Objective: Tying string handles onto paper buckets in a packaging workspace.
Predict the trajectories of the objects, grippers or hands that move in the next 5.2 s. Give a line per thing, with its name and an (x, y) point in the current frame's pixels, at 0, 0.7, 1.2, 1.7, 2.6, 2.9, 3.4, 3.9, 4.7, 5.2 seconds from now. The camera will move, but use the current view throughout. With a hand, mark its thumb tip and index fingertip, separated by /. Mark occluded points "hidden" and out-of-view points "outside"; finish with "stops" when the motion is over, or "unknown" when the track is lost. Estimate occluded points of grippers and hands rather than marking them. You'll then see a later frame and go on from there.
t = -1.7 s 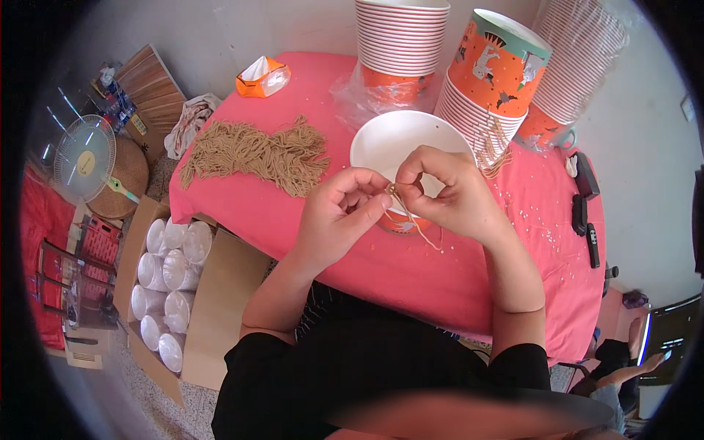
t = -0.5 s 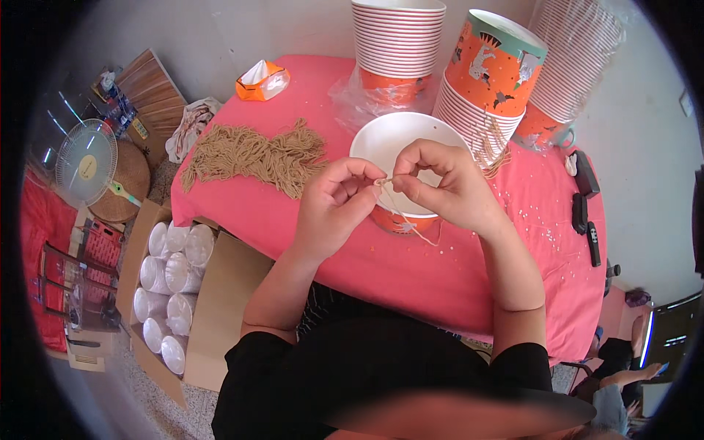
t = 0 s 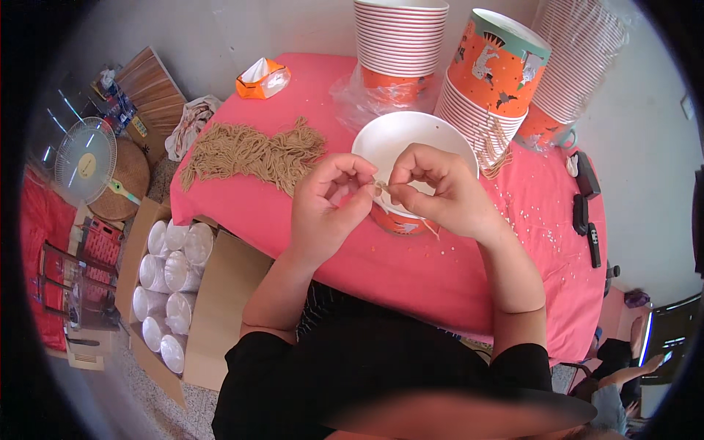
piece of tan twine: (394, 206) (393, 197) (397, 198) (410, 207) (399, 197) (404, 191) (410, 198) stops
left hand: (369, 190)/(371, 170) (372, 195)/(378, 184) (380, 193)/(382, 188) (384, 199)/(384, 195) (379, 189)/(383, 182) (378, 184)/(382, 181) (386, 189)/(385, 187) (382, 196)/(379, 191) (389, 194)/(383, 186) (390, 196)/(386, 189)
right hand: (396, 194)/(402, 191) (401, 189)/(410, 186) (406, 196)/(408, 193) (410, 194)/(416, 188) (399, 193)/(404, 186) (406, 183)/(409, 176) (400, 182)/(404, 177) (400, 179)/(403, 175) (407, 193)/(406, 190) (410, 195)/(408, 190)

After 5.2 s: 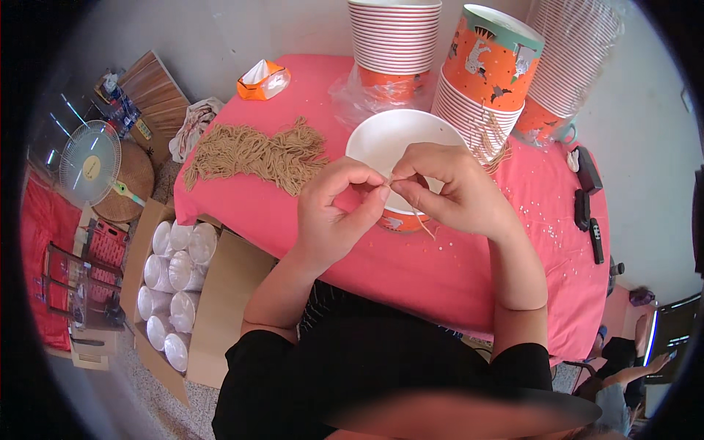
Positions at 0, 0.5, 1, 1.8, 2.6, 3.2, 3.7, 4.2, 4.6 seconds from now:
orange Halloween paper bucket with white interior: (408, 165) (408, 165) (419, 168) (417, 178) (421, 164) (445, 179) stops
piece of tan twine: (400, 192) (415, 160) (438, 161) (428, 178) (412, 156) (396, 142) (423, 174) (422, 158) (431, 150)
left hand: (383, 190)/(378, 183) (368, 194)/(364, 190) (374, 206)/(377, 192) (354, 194)/(356, 170) (363, 149)/(361, 126) (358, 141)/(357, 140) (394, 168)/(396, 141) (389, 170)/(391, 167) (388, 173)/(389, 171)
right hand: (403, 188)/(400, 184) (449, 153)/(455, 144) (487, 124)/(485, 122) (462, 157)/(463, 156) (437, 176)/(440, 171) (456, 162)/(460, 161) (450, 165)/(454, 163) (453, 160)/(456, 161) (461, 147)/(465, 147)

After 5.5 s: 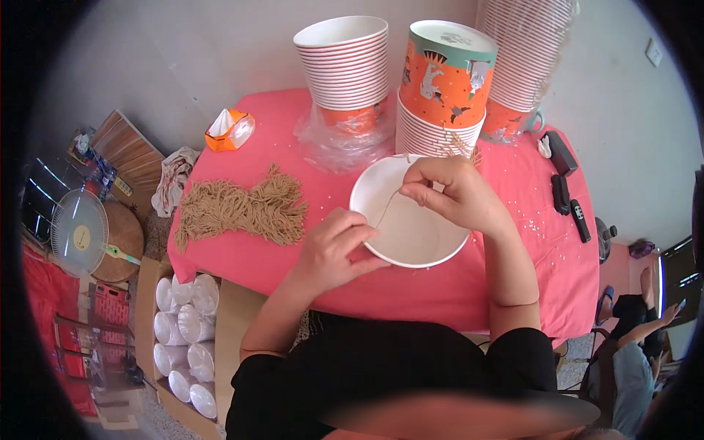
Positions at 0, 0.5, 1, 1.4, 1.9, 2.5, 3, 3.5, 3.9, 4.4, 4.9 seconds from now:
orange Halloween paper bucket with white interior: (410, 211) (381, 180) (384, 177) (384, 177) (383, 178) (389, 177) (391, 176) (393, 175) (391, 175) (379, 181) (387, 183)
piece of tan twine: (393, 197) (381, 182) (380, 176) (383, 182) (408, 138) (421, 167) (426, 166) (432, 161) (427, 159) (405, 158) (409, 140)
left hand: (384, 259)/(372, 233) (344, 209)/(337, 175) (371, 182)/(369, 182) (380, 186)/(377, 185) (374, 224)/(370, 212) (380, 232)/(381, 217) (370, 228)/(376, 219) (373, 223)/(381, 216) (352, 214)/(355, 206) (352, 197)/(360, 190) (337, 179)/(348, 161)
right hand: (405, 189)/(414, 190) (400, 178)/(405, 187) (405, 170)/(405, 179) (391, 187)/(388, 181) (488, 122)/(490, 125) (402, 205)/(399, 200) (403, 206)/(400, 204) (403, 201)/(401, 197) (403, 198)/(402, 195) (408, 164)/(408, 163) (423, 139)/(425, 142)

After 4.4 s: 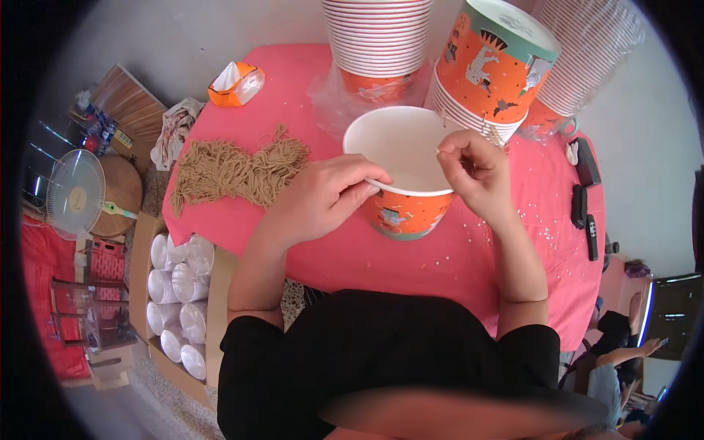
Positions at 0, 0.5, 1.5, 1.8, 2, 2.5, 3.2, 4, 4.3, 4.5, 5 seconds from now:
orange Halloween paper bucket with white interior: (405, 170) (413, 173) (424, 167) (425, 169) (426, 170) (428, 172) (436, 163) (434, 164) (436, 164) (434, 165) (423, 160)
piece of tan twine: (439, 148) (444, 127) (379, 154) (424, 164) (440, 164) (438, 164) (445, 152) (443, 150) (443, 149) (443, 149) (409, 191)
left hand: (371, 185)/(382, 178) (356, 160)/(372, 142) (376, 229)/(385, 220) (375, 232)/(383, 223) (374, 232)/(382, 224) (377, 233)/(385, 223) (400, 213)/(393, 204) (405, 213)/(395, 205) (406, 214)/(400, 208) (401, 212)/(393, 206) (330, 179)/(331, 177)
right hand: (441, 156)/(441, 155) (461, 129)/(462, 132) (404, 225)/(411, 219) (403, 231)/(409, 224) (403, 233)/(408, 227) (405, 232)/(408, 228) (413, 209)/(406, 205) (415, 204)/(410, 203) (417, 205)/(410, 204) (416, 206)/(407, 203) (423, 197)/(418, 186)

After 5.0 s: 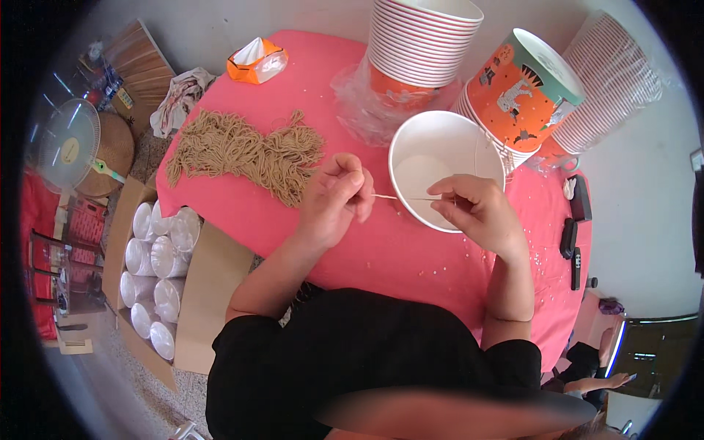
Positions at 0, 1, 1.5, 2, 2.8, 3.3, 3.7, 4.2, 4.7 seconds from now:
piece of tan twine: (429, 199) (421, 190) (410, 179) (418, 188) (402, 198) (406, 204) (411, 200) (403, 197) (403, 195)
left hand: (355, 173)/(357, 172) (403, 189)/(403, 182) (392, 182)/(394, 184) (388, 190)/(388, 188) (399, 208)/(396, 202) (397, 212)/(396, 207) (402, 206)/(402, 202) (397, 203)/(397, 197) (391, 194)/(392, 195)
right hand: (439, 207)/(436, 196) (433, 193)/(429, 187) (426, 194)/(430, 179) (439, 198)/(443, 196) (404, 204)/(422, 205) (409, 202)/(415, 200) (409, 198)/(416, 206) (409, 198)/(421, 204) (410, 211)/(413, 197)

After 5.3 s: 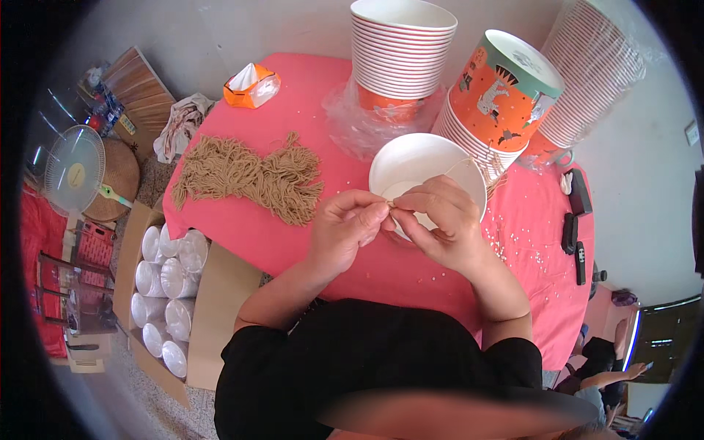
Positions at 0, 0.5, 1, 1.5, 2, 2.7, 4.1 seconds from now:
orange Halloween paper bucket with white interior: (427, 189) (427, 189) (427, 189) (427, 189) (427, 189) (427, 189) (415, 201)
piece of tan twine: (393, 203) (395, 205) (394, 205) (394, 204) (396, 203) (406, 197) (435, 195)
left hand: (377, 207)/(386, 204) (381, 210)/(388, 206) (378, 205)/(385, 204) (381, 209)/(386, 209) (379, 207)/(383, 204) (369, 208)/(367, 207) (361, 227)/(357, 224)
right hand: (398, 216)/(403, 205) (402, 215)/(406, 212) (399, 216)/(403, 206) (400, 215)/(401, 206) (406, 209)/(410, 205) (417, 204)/(422, 194) (503, 169)/(513, 165)

